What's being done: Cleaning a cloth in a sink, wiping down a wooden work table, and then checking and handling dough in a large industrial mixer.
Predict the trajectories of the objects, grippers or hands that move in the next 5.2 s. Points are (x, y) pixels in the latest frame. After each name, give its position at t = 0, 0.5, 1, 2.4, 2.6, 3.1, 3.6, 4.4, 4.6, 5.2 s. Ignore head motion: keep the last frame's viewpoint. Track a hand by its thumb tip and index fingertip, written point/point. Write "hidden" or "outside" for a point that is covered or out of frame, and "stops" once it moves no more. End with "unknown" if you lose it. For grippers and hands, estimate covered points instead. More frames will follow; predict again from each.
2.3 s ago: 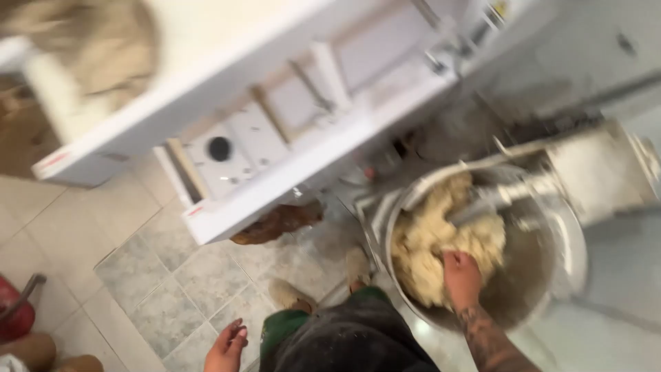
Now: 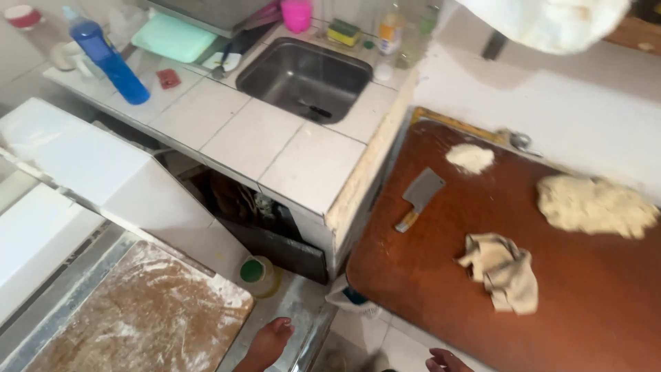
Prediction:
stained beige cloth: (502, 271) (502, 271) (501, 275) (331, 45) (311, 37) (311, 48) (329, 30) (323, 33) (323, 30) (318, 41)
left hand: (291, 329)/(290, 324) (272, 286)/(273, 279) (252, 192)/(252, 199) outside/(319, 17) outside/(315, 11) (284, 10)/(286, 27) (315, 31)/(318, 24) outside outside outside/(320, 5)
right hand: (428, 362)/(431, 350) (452, 235)/(454, 240) (506, 284)/(520, 289) (361, 21)/(359, 27) (320, 35)/(330, 28) (347, 8)/(349, 15) outside (326, 0)/(327, 1) outside outside/(323, 1)

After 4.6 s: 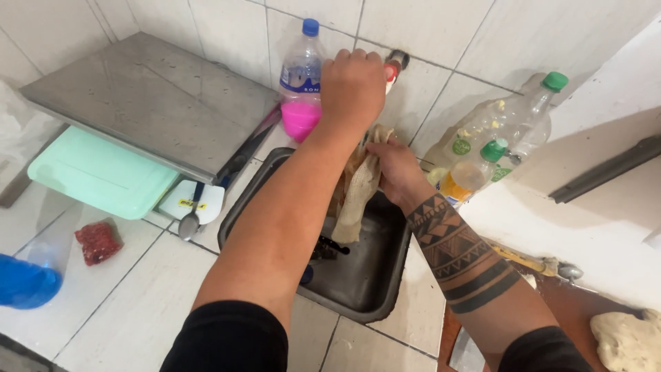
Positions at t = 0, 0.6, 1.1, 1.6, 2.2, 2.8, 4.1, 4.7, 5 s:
stained beige cloth: (358, 184) (352, 201) (352, 196) (354, 207) (351, 215) (353, 217) (355, 196) (362, 213) (358, 212)
left hand: (376, 62)/(367, 80) (370, 156)/(355, 149) (348, 166)/(335, 149) (355, 186)/(358, 176) (340, 174)/(340, 171) (347, 166)/(350, 168) (307, 191)/(309, 185) (359, 185)/(359, 174) (347, 169)/(351, 176)
right hand: (369, 145)/(363, 143) (357, 150)/(358, 142) (367, 150)/(363, 141) (381, 134)/(376, 125) (351, 163)/(361, 171) (354, 164)/(361, 168) (380, 137)/(383, 148) (362, 152)/(364, 162) (354, 171)/(366, 169)

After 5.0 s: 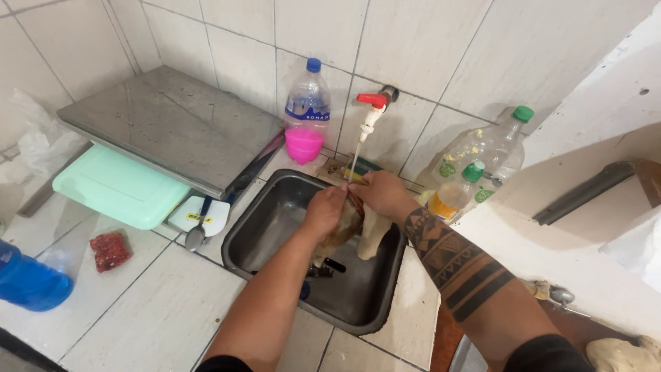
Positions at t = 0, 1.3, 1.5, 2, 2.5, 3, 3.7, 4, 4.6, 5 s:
stained beige cloth: (352, 225) (336, 265) (337, 271) (344, 277) (345, 278) (347, 277) (344, 274) (341, 274) (344, 283) (350, 284)
orange-labelled dish soap bottle with green cap: (451, 195) (450, 206) (437, 202) (409, 211) (405, 206) (410, 206) (400, 240) (468, 210) (451, 211) (451, 211)
left hand: (342, 186)/(347, 193) (317, 222)/(321, 228) (315, 226)/(322, 234) (306, 233)/(326, 240) (307, 237)/(324, 242) (311, 238)/(330, 240) (308, 240)/(331, 240) (305, 238)/(328, 241) (312, 241)/(333, 245) (352, 243)/(351, 246)
right hand: (349, 186)/(360, 185) (419, 217)/(468, 203) (412, 220)/(440, 194) (409, 227)/(381, 211) (410, 219)/(382, 208) (418, 219)/(388, 206) (421, 265)/(411, 221) (439, 233)/(468, 208) (429, 251)/(448, 243) (353, 248)/(353, 253)

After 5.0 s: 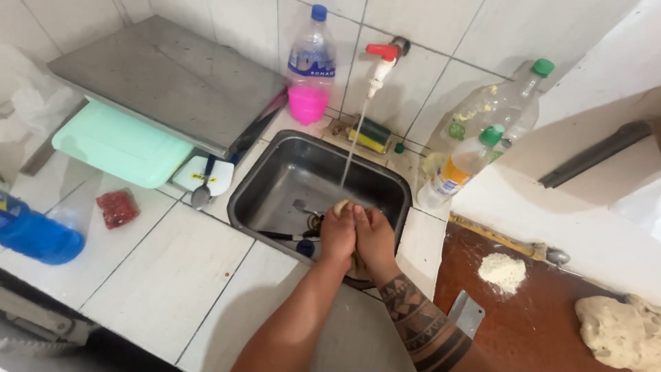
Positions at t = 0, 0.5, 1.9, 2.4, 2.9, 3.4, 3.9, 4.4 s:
stained beige cloth: (353, 243) (370, 261) (357, 265) (360, 259) (354, 226) (362, 252) (342, 214) (338, 199)
left hand: (356, 203)/(355, 208) (361, 195)/(365, 201) (356, 209)/(364, 215) (355, 205)/(366, 208) (328, 194)/(321, 201) (350, 204)/(352, 204) (336, 182)/(324, 180) (303, 205)/(298, 204)
right hand: (357, 208)/(357, 214) (368, 197)/(366, 211) (359, 206)/(360, 217) (359, 203)/(356, 220) (383, 225)/(382, 212) (355, 189)/(353, 212) (333, 182)/(349, 171) (360, 157)/(376, 155)

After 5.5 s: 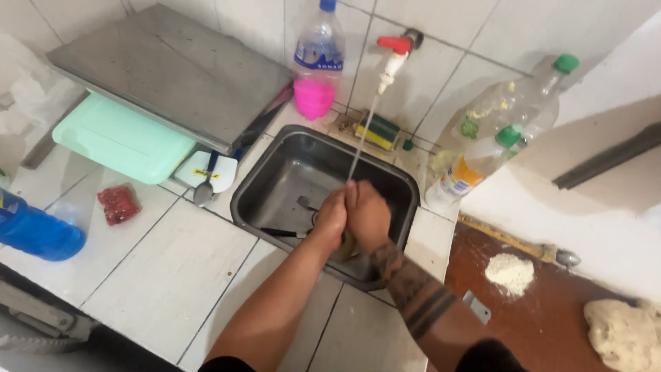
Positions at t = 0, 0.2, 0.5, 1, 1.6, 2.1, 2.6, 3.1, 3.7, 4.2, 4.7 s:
stained beige cloth: (348, 243) (346, 251) (341, 250) (345, 224) (348, 220) (344, 214) (351, 206) (341, 216) (349, 201) (349, 204) (351, 197)
left hand: (347, 188)/(358, 191) (342, 191)/(355, 193) (338, 194)/(352, 199) (339, 191)/(341, 192) (338, 189)/(343, 191) (336, 189)/(343, 194) (337, 196)/(326, 194) (332, 169)/(338, 173) (326, 188)/(319, 190) (343, 177)/(341, 178) (331, 200)/(329, 186)
right hand: (349, 187)/(351, 202) (341, 189)/(346, 203) (343, 190)/(346, 207) (367, 184)/(363, 198) (368, 179)/(365, 186) (346, 198)/(354, 204) (378, 152)/(376, 157) (341, 176)/(343, 179) (370, 158)/(370, 165) (361, 179)/(363, 160) (375, 160)/(371, 144)

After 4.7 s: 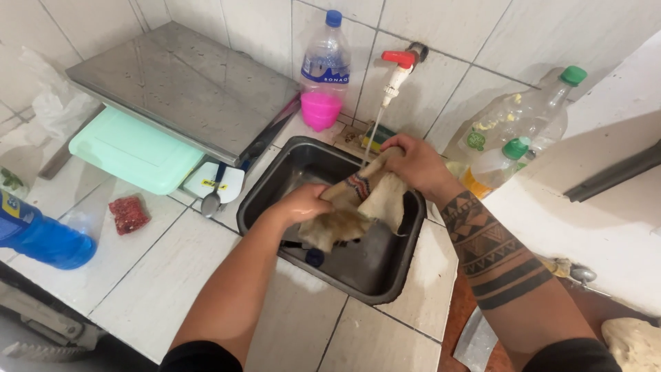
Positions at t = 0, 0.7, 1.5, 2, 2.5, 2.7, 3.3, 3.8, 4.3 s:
stained beige cloth: (356, 205) (349, 225) (349, 217) (372, 227) (379, 248) (385, 240) (394, 212) (374, 211) (356, 210)
left hand: (336, 208)/(335, 194) (340, 222)/(335, 207) (353, 228)/(351, 200) (386, 218)/(382, 208) (394, 208)/(380, 216) (400, 207)/(386, 208) (399, 220)/(397, 207) (395, 223)/(383, 230) (358, 209)/(343, 202)
right hand: (381, 168)/(377, 152) (358, 196)/(362, 195) (372, 183)/(375, 186) (377, 200)/(352, 209) (395, 202)/(376, 207) (400, 201)/(384, 207) (401, 195)/(382, 206) (380, 204)/(368, 218) (360, 174)/(364, 188)

